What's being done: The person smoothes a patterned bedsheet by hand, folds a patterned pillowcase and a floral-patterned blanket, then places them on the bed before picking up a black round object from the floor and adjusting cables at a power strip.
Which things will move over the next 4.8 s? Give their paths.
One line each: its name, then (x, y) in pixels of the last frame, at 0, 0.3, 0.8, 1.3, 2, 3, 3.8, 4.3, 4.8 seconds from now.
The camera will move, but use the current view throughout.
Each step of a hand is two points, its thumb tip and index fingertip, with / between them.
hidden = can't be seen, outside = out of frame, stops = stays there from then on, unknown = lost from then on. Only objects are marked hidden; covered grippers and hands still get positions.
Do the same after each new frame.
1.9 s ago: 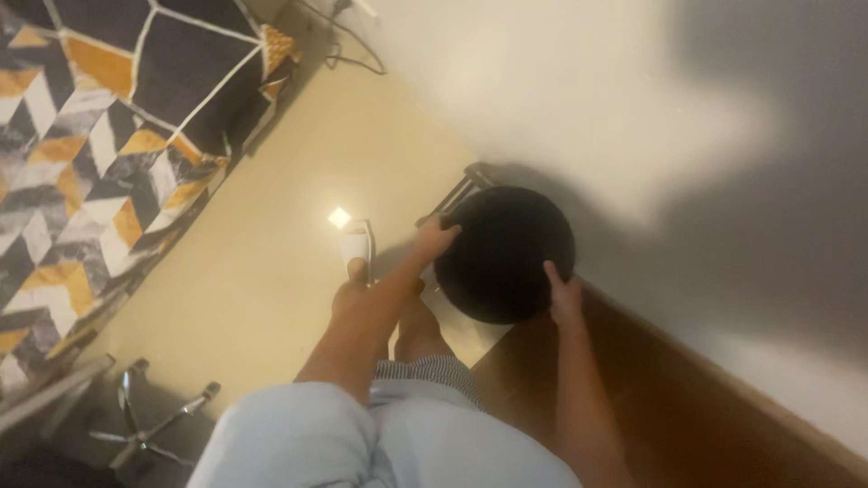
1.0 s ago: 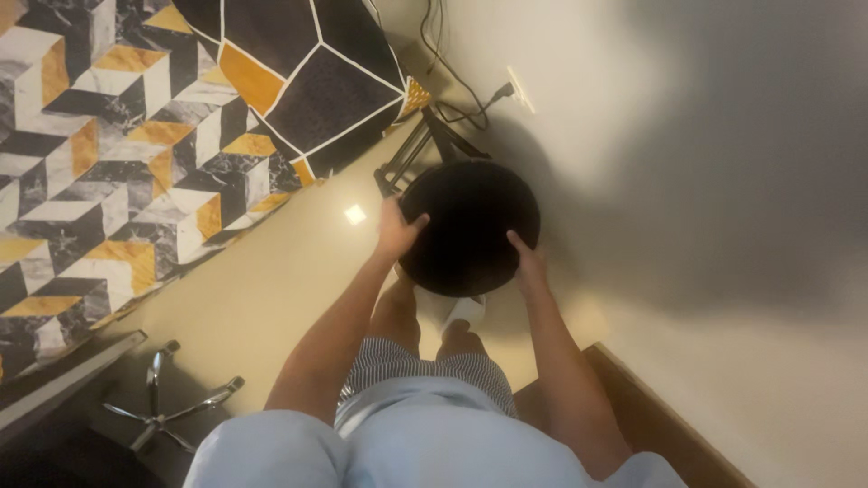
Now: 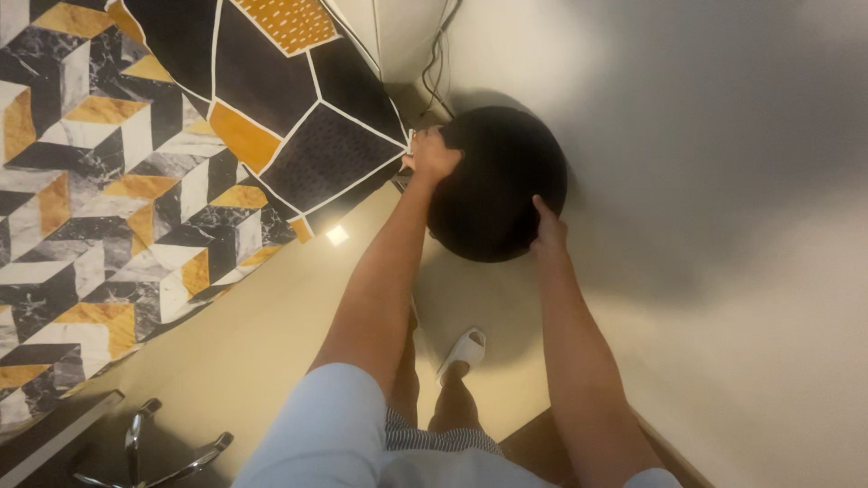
black round stool: (495, 183) (498, 186) (504, 188) (512, 201) (507, 193) (500, 218) stops
left hand: (459, 155)/(437, 127) (462, 157)/(438, 122) (445, 234)/(437, 235) (446, 229)/(442, 242) (446, 223)/(443, 235) (408, 73)/(406, 53) outside outside outside
right hand: (534, 194)/(536, 207) (529, 194)/(549, 195) (465, 222)/(477, 157) (477, 240)/(491, 172) (486, 228)/(501, 158) outside outside outside outside

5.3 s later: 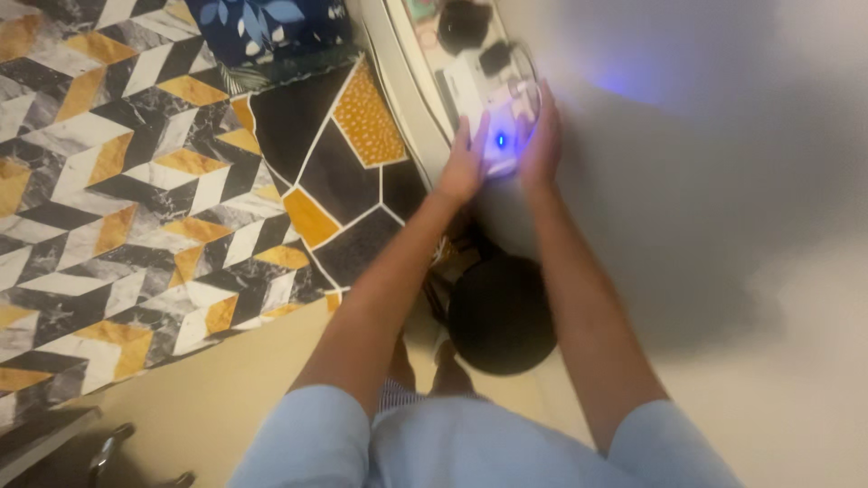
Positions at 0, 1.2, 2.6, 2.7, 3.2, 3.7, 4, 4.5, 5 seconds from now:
white charging cable: (510, 160) (500, 360) (674, 415) (666, 407) (640, 454) (560, 363) (579, 290) (590, 251) (594, 225)
left hand: (490, 161)/(482, 115) (417, 340)/(421, 343) (625, 421)/(627, 400) (609, 411)/(610, 396) (563, 403)/(569, 394) (516, 323)/(521, 310) (522, 287)/(526, 269) (549, 221)/(526, 194) (553, 213)/(529, 183)
right hand: (528, 111)/(541, 86) (568, 297)/(560, 273) (648, 311)/(647, 302) (645, 303)/(642, 295) (653, 381)/(640, 363) (572, 345)/(575, 339) (527, 300)/(525, 292) (588, 161)/(613, 136) (545, 149)/(554, 138)

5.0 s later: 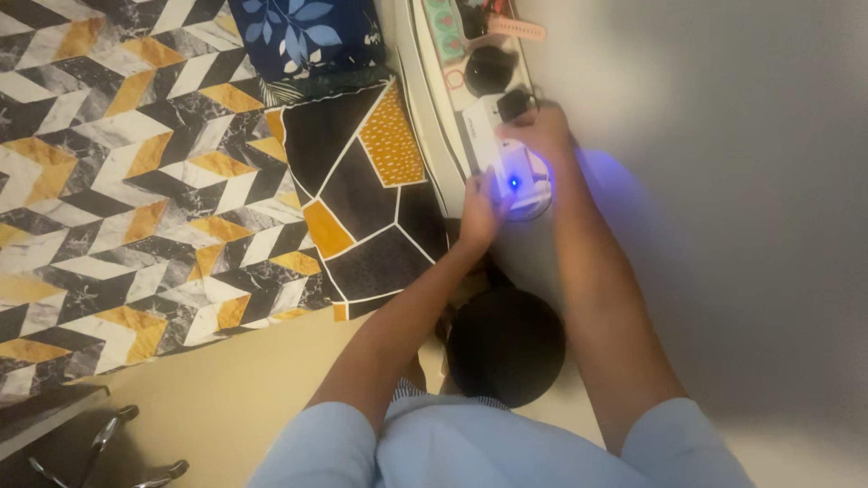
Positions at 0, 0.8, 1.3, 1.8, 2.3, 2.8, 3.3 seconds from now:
white charging cable: (532, 198) hidden hidden hidden (531, 174) (531, 174) hidden
left hand: (510, 196)/(489, 166) (474, 89)/(471, 84) (480, 109)/(481, 97) (481, 178)/(478, 165) (392, 330)/(388, 323) outside outside
right hand: (503, 133)/(514, 126) (513, 109)/(514, 95) (498, 94)/(504, 81) (480, 144)/(481, 129) (439, 305)/(433, 285) (374, 429)/(358, 408) outside

